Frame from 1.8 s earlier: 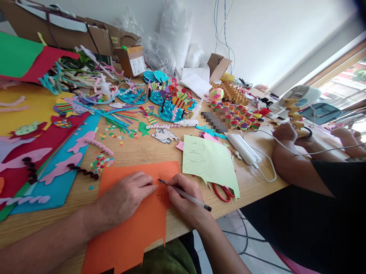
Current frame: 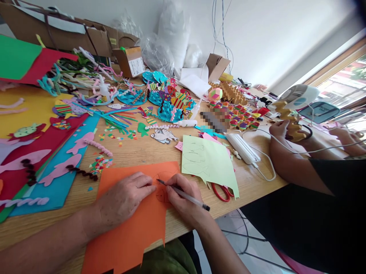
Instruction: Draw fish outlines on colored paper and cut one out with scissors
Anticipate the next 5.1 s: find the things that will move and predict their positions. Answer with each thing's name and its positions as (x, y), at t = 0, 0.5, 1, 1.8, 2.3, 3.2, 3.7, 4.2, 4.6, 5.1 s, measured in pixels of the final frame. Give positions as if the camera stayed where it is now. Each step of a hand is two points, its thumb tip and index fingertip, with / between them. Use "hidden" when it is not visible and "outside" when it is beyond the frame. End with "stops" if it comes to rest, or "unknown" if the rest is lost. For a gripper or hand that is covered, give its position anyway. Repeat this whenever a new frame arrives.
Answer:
orange paper sheet: (132, 216) (132, 216) (132, 216) (132, 216) (132, 216) (132, 216) (132, 216) (133, 214) (136, 209) (142, 212)
ballpoint pen with black tip: (184, 194) (183, 194) (183, 194) (183, 194) (183, 195) (196, 195) (200, 224) (196, 224) (194, 223) (193, 222)
left hand: (145, 187)/(156, 192) (146, 188)/(156, 192) (145, 188)/(156, 193) (146, 187)/(155, 193) (146, 187)/(155, 193) (143, 186)/(156, 191) (134, 170)/(144, 167) (138, 172)/(141, 169) (137, 172)/(143, 168) (141, 175)/(145, 173)
right hand: (171, 188)/(167, 190) (170, 188)/(167, 190) (170, 188)/(166, 190) (170, 188)/(167, 190) (171, 187)/(167, 190) (180, 183)/(178, 184) (181, 202)/(173, 200) (181, 203)/(171, 200) (182, 203)/(169, 196) (181, 205)/(169, 196)

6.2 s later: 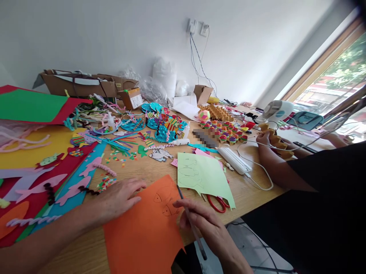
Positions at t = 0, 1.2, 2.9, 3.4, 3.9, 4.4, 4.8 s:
orange paper sheet: (144, 228) (147, 227) (135, 228) (139, 239) (132, 234) (126, 226) (129, 226)
ballpoint pen with black tip: (192, 223) (168, 167) (171, 176) stops
left hand: (138, 195)/(146, 191) (126, 272)/(146, 260) unknown
right hand: (188, 212)/(175, 205) (175, 174)/(169, 177) (169, 236)/(173, 228) (173, 212)/(175, 206) (167, 222)/(160, 195) (213, 196)/(204, 183) (214, 188)/(206, 182)

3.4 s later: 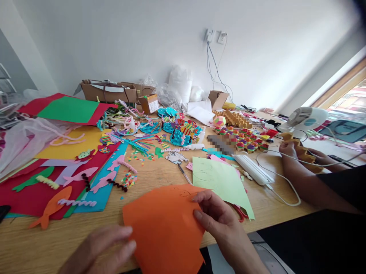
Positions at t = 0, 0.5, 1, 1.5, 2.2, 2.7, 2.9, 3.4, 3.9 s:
orange paper sheet: (165, 228) (160, 223) (151, 218) (155, 218) (151, 214) (150, 216) (152, 219) (155, 237) (175, 250)
light green paper sheet: (220, 181) (220, 181) (217, 179) (217, 177) (221, 171) (226, 175) stops
red-handled scissors: (239, 212) (239, 212) (239, 212) (239, 212) (239, 212) (231, 205) (230, 207) (234, 211) (237, 212)
right hand: (194, 210)/(195, 205) (190, 218)/(181, 193) (230, 204)/(220, 189) (231, 196)/(222, 189) (239, 190)/(232, 184) (233, 214)/(232, 217) (235, 220)/(233, 224) (237, 229)/(237, 234) (266, 215)/(253, 215)

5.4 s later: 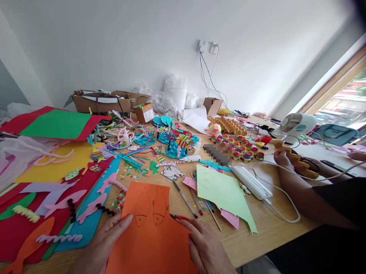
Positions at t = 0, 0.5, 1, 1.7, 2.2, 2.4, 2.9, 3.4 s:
orange paper sheet: (150, 236) (136, 226) (147, 218) stops
red-handled scissors: (184, 219) (186, 226) (189, 234) stops
white fish template: (174, 171) (174, 171) (174, 171) (171, 170) (175, 168) (170, 167) (147, 185) (145, 187)
left hand: (127, 217)/(129, 214) (124, 202)/(121, 181) (133, 204)/(141, 198) (133, 210)/(143, 203) (129, 207)/(141, 196) (142, 190)/(144, 179) (144, 182)/(148, 174) (140, 184)/(146, 176)
right hand: (187, 237)/(175, 226) (186, 248)/(179, 224) (175, 177)/(172, 173) (172, 170)/(173, 167) (175, 167)/(176, 165) (172, 168)/(171, 168) (170, 171)/(169, 170) (176, 171)/(177, 168)

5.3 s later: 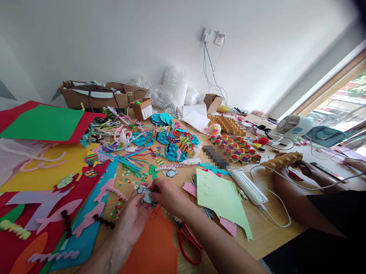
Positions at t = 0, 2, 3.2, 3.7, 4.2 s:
grey-blue fish template: (149, 197) (149, 205) (149, 204) (145, 205) (150, 209)
white paper fish template: hidden (129, 148) (142, 195) (141, 194) (145, 201)
right hand: (153, 196)/(150, 193) (130, 150)/(131, 147) (145, 192)/(144, 189) (146, 196)/(143, 192) (174, 173)/(175, 169)

